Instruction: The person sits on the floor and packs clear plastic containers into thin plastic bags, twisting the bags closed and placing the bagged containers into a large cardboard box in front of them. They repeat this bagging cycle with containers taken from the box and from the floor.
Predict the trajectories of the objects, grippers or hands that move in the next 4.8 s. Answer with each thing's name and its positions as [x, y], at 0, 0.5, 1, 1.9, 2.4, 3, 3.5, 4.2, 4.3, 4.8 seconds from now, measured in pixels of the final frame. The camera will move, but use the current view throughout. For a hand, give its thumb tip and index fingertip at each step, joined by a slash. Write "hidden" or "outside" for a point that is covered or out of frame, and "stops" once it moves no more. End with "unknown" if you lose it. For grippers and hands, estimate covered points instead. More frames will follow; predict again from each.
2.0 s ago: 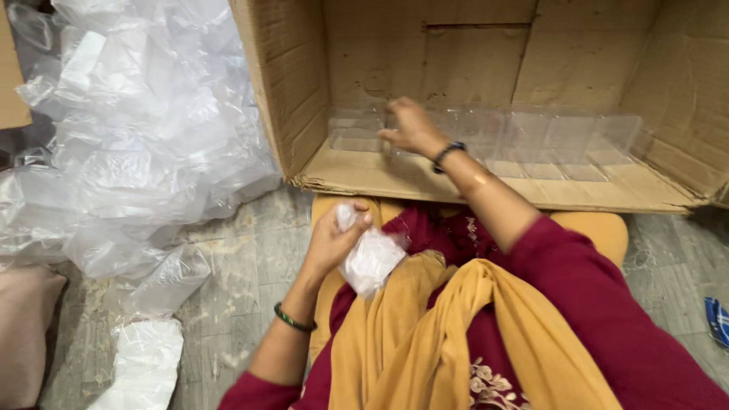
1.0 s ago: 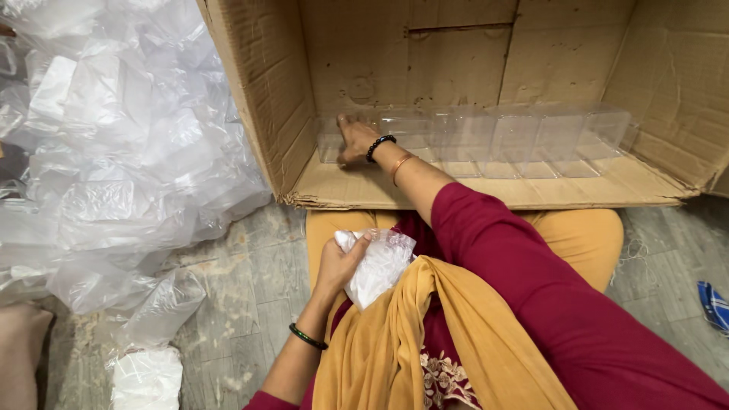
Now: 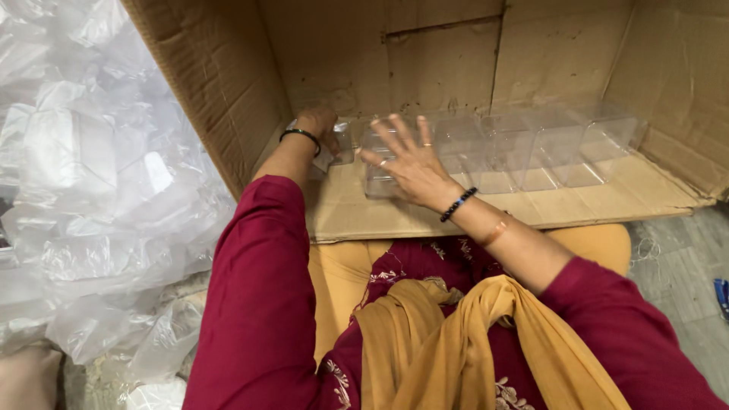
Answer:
bunch of thin plastic bags: [319, 154] [294, 164] [286, 250] [333, 216] [358, 208] [351, 215] [353, 223] [375, 278] [376, 281] [330, 301]
thin clear plastic bag: hidden hidden hidden hidden hidden hidden hidden [392, 273] [392, 278] [378, 290]
stack of clear plastic containers: [330, 142] [295, 124] [268, 197] [341, 156] [384, 149] [361, 154] [369, 155] [381, 154] stops
left hand: [332, 159]/[329, 127] [313, 112]/[260, 85] [277, 194]/[251, 186] [340, 164]/[316, 173] [383, 166]/[363, 160] [367, 175]/[349, 173] [364, 181]/[347, 182] [382, 224]/[377, 218] [382, 226]/[375, 228] [325, 238]/[336, 234]
right hand: [388, 192]/[368, 149] [370, 198]/[352, 161] [389, 184]/[367, 169] [401, 139]/[432, 97] [434, 153]/[464, 113] [584, 140]/[620, 108] [615, 137]/[639, 109] [411, 217]/[406, 213] [413, 219]/[408, 220] [414, 218]/[414, 225]

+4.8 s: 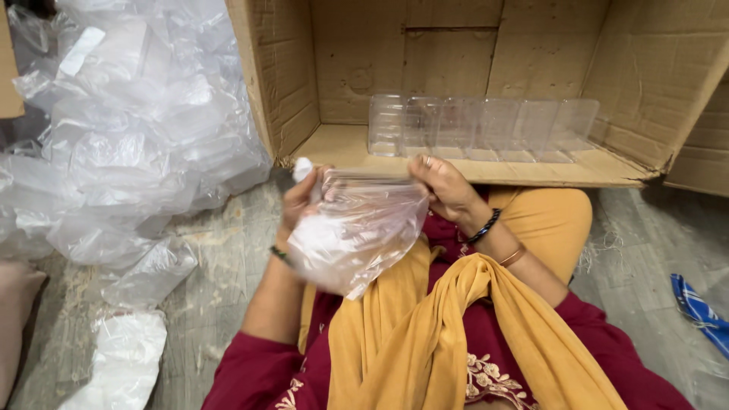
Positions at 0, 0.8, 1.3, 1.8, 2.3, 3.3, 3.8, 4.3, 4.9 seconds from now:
bunch of thin plastic bags: [325, 233] [335, 278] [296, 325] [228, 266] [324, 205] [366, 229] [371, 200] [341, 239] [308, 314]
thin clear plastic bag: [370, 225] [331, 228] [345, 252] [222, 216] [211, 225] stops
clear plastic container: hidden [328, 229] [345, 252] [222, 216] [211, 225] stops
thin clear plastic bag: hidden hidden hidden hidden hidden [384, 208] [412, 153] [362, 201] [329, 262]
clear plastic container: hidden hidden hidden hidden hidden hidden hidden [362, 201] [329, 262]
left hand: [331, 173]/[341, 174] [326, 205]/[331, 200] [303, 240]/[314, 244] [201, 211]/[207, 223] [315, 186]/[313, 184] [367, 172]/[368, 190] [382, 129]/[386, 125] [332, 165]/[338, 169] [307, 263]/[317, 251]
right hand: [411, 166]/[409, 173] [367, 187]/[369, 196] [324, 211]/[322, 201] [331, 197]/[328, 180] [346, 178]/[346, 180] [403, 170]/[400, 177] [436, 125]/[437, 119] [393, 171]/[392, 185] [314, 228]/[315, 224]

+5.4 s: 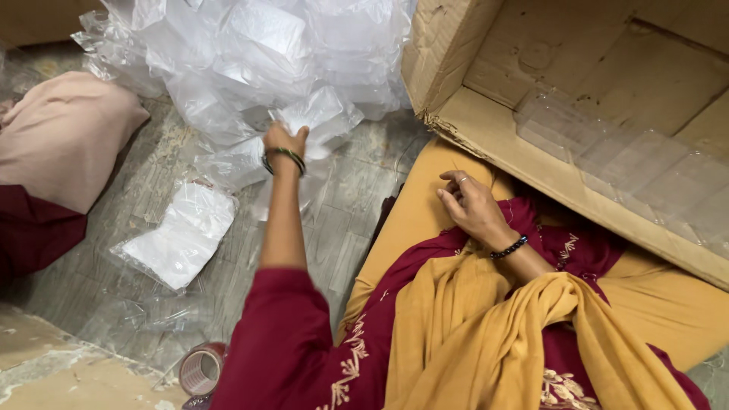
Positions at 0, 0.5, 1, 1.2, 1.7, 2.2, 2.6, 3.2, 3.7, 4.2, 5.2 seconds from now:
bunch of thin plastic bags: [294, 182] [429, 204] [459, 216] [457, 215] [444, 230] [523, 192] [476, 204] [353, 273] [310, 178] [419, 189] [479, 220]
thin clear plastic bag: hidden hidden [478, 222] [478, 219] [492, 223] [594, 154] [550, 114] [424, 235] [312, 103] [310, 109] [310, 109]
clear plastic container: hidden hidden hidden hidden hidden [584, 161] [533, 127] [423, 235] [312, 103] stops
left hand: [314, 119]/[296, 130] [436, 161]/[431, 153] [490, 172]/[467, 171] [490, 167]/[478, 168] [475, 176]/[479, 185] [588, 138]/[588, 140] [511, 138]/[519, 143] [402, 203]/[414, 203] [291, 88]/[267, 108] [435, 156]/[428, 134] [521, 177]/[519, 166]
right hand: [436, 190]/[441, 173] [475, 160]/[465, 160] [499, 170]/[490, 173] [503, 176]/[496, 173] [530, 182]/[524, 186] [639, 152]/[644, 157] [568, 152]/[560, 155] [427, 179]/[434, 180] [427, 179]/[431, 173] [448, 160]/[442, 159] [550, 186]/[544, 181]

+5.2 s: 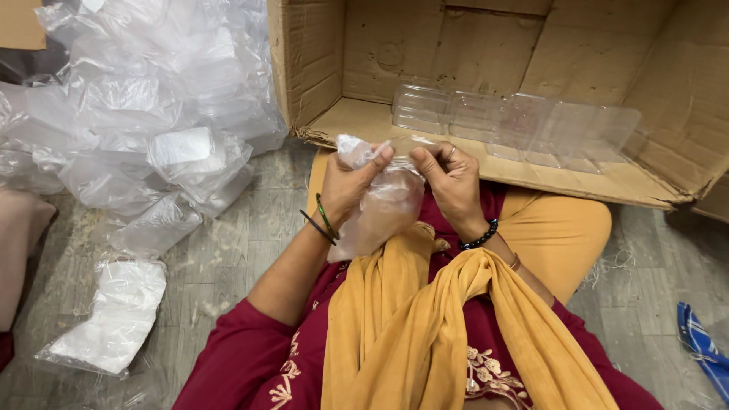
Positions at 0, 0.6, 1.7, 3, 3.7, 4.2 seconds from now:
bunch of thin plastic bags: [370, 205] [376, 206] [461, 173] [225, 240] [295, 177] [338, 199]
thin clear plastic bag: [393, 194] [393, 204] [509, 129] [226, 159] [157, 134] [157, 134]
clear plastic container: hidden hidden [510, 133] [223, 159] [155, 132] [155, 132]
left hand: [388, 157]/[387, 149] [389, 154]/[390, 157] [494, 90]/[495, 97] [180, 168]/[186, 156] [290, 145]/[290, 131] [340, 147]/[347, 146]
right hand: [415, 157]/[411, 154] [408, 160]/[404, 162] [542, 110]/[543, 108] [330, 183]/[331, 172] [320, 162]/[317, 150] [375, 148]/[369, 152]

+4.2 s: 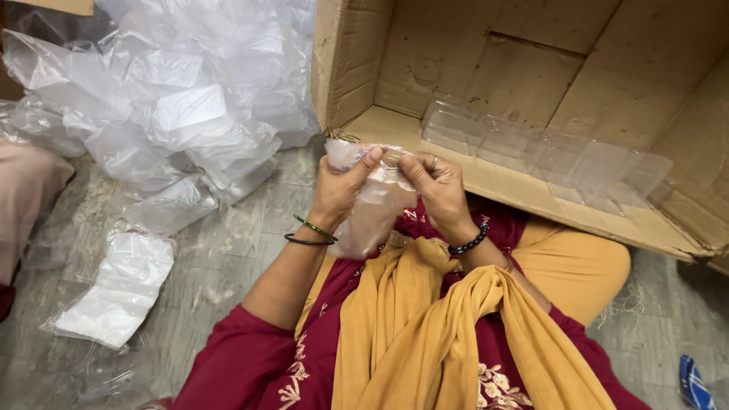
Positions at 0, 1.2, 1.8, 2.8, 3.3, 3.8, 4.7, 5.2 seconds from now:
bunch of thin plastic bags: [364, 205] [430, 213] [437, 211] [471, 216] [445, 213] [337, 264] [254, 164] [361, 193]
thin clear plastic bag: [384, 194] [466, 206] [481, 198] [587, 184] [532, 137] [346, 204] [160, 75] [160, 75]
clear plastic container: hidden hidden [590, 168] [590, 168] [518, 151] [347, 203] [160, 75] [160, 75]
left hand: [374, 154]/[380, 154] [454, 183]/[450, 187] [462, 177]/[464, 171] [529, 156]/[527, 161] [479, 136]/[475, 153] [337, 193]/[352, 194] [218, 111]/[233, 104] [335, 129]/[348, 145]
right hand: [408, 160]/[400, 163] [466, 193]/[463, 188] [475, 182]/[480, 179] [586, 185]/[589, 180] [520, 175]/[516, 163] [376, 201]/[380, 203] [351, 180]/[355, 168] [375, 188]/[382, 139]

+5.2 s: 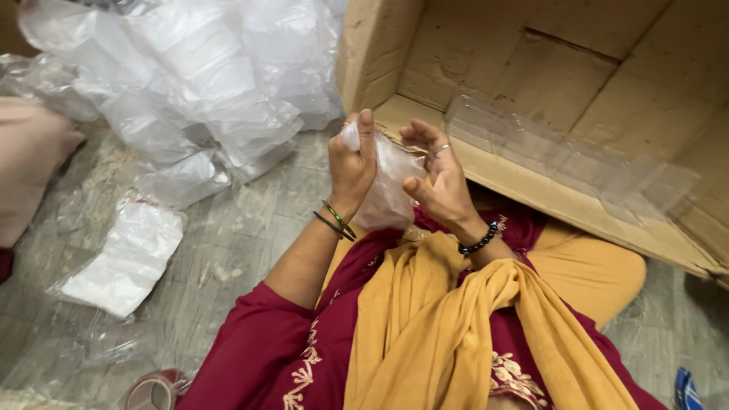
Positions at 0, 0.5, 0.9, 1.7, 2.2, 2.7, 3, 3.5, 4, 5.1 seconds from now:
bunch of thin plastic bags: [385, 182] [398, 194] [409, 214] [520, 226] [336, 252] [279, 256] [256, 230] [386, 97] [397, 93] [420, 121]
thin clear plastic bag: hidden [417, 187] [445, 208] [597, 211] [394, 247] [287, 189] [293, 180] [282, 171] [282, 171] hidden
clear plastic container: [664, 191] [664, 191] [664, 191] [613, 190] [396, 258] [288, 188] [293, 180] [282, 171] [282, 171] hidden
stack of clear plastic containers: [476, 122] [476, 122] [476, 122] [476, 122] [476, 122] [469, 125] [468, 125] [472, 123] [468, 131] [524, 145]
clear plastic container: hidden hidden hidden hidden hidden hidden hidden hidden [458, 109] [473, 101]
left hand: [366, 115]/[375, 132] [422, 155]/[411, 150] [433, 160]/[443, 173] [604, 153]/[596, 164] [378, 210]/[377, 225] [280, 192]/[257, 198] [279, 184]/[263, 191] [465, 82]/[462, 75] [476, 123]/[466, 106] [486, 119]/[469, 89]
right hand: [402, 179]/[412, 129] [443, 153]/[438, 156] [489, 170]/[485, 177] [652, 173]/[634, 176] [424, 173]/[414, 181] [448, 144]/[473, 102] [450, 154]/[476, 106] [453, 151]/[470, 106] [456, 156]/[475, 111] [537, 175]/[574, 157]

